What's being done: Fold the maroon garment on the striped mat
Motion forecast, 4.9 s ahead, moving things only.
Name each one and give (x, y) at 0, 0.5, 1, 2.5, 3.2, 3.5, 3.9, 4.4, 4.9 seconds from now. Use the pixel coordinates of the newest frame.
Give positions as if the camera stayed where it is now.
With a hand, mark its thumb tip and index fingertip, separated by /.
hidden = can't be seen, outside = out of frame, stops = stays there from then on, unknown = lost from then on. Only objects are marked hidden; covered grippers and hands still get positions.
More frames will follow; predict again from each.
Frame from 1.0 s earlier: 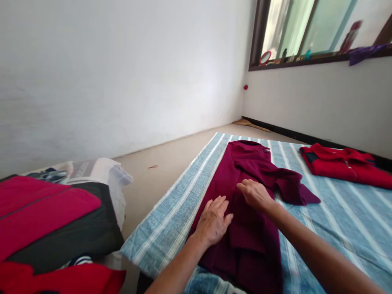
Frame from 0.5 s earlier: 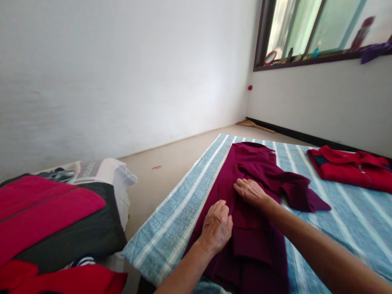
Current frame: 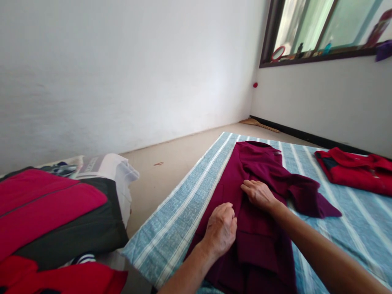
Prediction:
maroon garment: (256, 207) (256, 211) (254, 211) (254, 196) stops
left hand: (233, 219)/(236, 220) (236, 219)/(238, 221) (225, 200)/(230, 199) (230, 181)/(230, 173) stops
right hand: (247, 190)/(244, 192) (248, 191)/(243, 192) (233, 200)/(231, 195) stops

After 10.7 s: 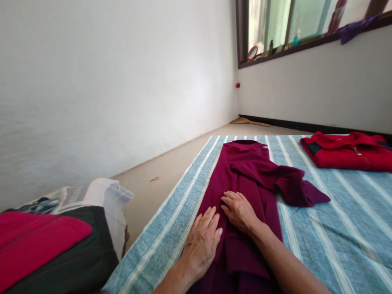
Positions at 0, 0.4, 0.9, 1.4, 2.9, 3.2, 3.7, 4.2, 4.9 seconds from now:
maroon garment: (244, 201) (244, 200) (245, 200) (245, 200) (245, 200) (245, 201) (244, 201) (243, 202) (242, 209)
left hand: (219, 230)/(221, 216) (219, 230)/(222, 216) (219, 231)/(222, 216) (219, 231)/(222, 216) (219, 230)/(221, 216) (219, 230)/(221, 216) (219, 230)/(221, 217) (218, 230)/(221, 218) (221, 241)/(220, 245)

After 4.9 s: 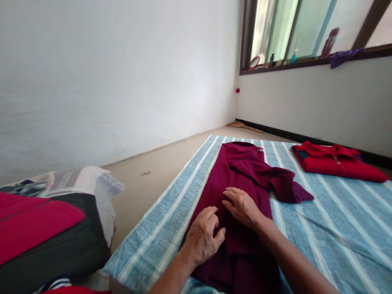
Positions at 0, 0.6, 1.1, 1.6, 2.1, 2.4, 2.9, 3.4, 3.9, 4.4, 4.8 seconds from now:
left hand: (219, 229)/(219, 231) (215, 220)/(218, 227) (217, 223)/(221, 229) (216, 224)/(222, 227) (216, 223)/(222, 224) (218, 224)/(221, 225) (218, 223)/(223, 225) (219, 237)/(219, 237) (217, 231)/(220, 235) stops
right hand: (225, 202)/(222, 196) (227, 234)/(223, 230) (227, 234)/(225, 231) (229, 225)/(224, 227) (227, 226)/(218, 224) (227, 226)/(220, 224) (228, 225)/(220, 223) (227, 226)/(223, 228) (226, 226)/(225, 232) (227, 226)/(221, 227) (223, 225)/(223, 228)

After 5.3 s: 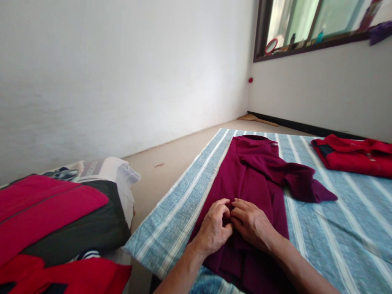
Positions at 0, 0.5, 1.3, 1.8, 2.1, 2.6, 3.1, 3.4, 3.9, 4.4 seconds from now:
maroon garment: (252, 201) (252, 199) (252, 199) (251, 199) (252, 199) (251, 199) (251, 199) (251, 197) (251, 195) (251, 187)
left hand: (225, 225)/(230, 220) (218, 219)/(224, 206) (219, 223)/(225, 212) (218, 223)/(225, 212) (218, 223)/(225, 212) (218, 223)/(225, 212) (219, 222)/(225, 212) (219, 216)/(225, 204) (229, 184)/(231, 177) (235, 166)/(236, 163)

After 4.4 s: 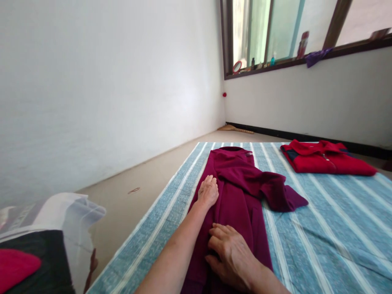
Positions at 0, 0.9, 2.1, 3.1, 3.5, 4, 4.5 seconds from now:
maroon garment: (233, 208) (229, 194) (231, 190) stops
left hand: (215, 185)/(217, 181) (212, 178)/(214, 175) (220, 179)/(219, 172) stops
right hand: (209, 262)/(209, 255) (213, 235)/(214, 237) (232, 173)/(225, 170) (224, 175)/(222, 176) stops

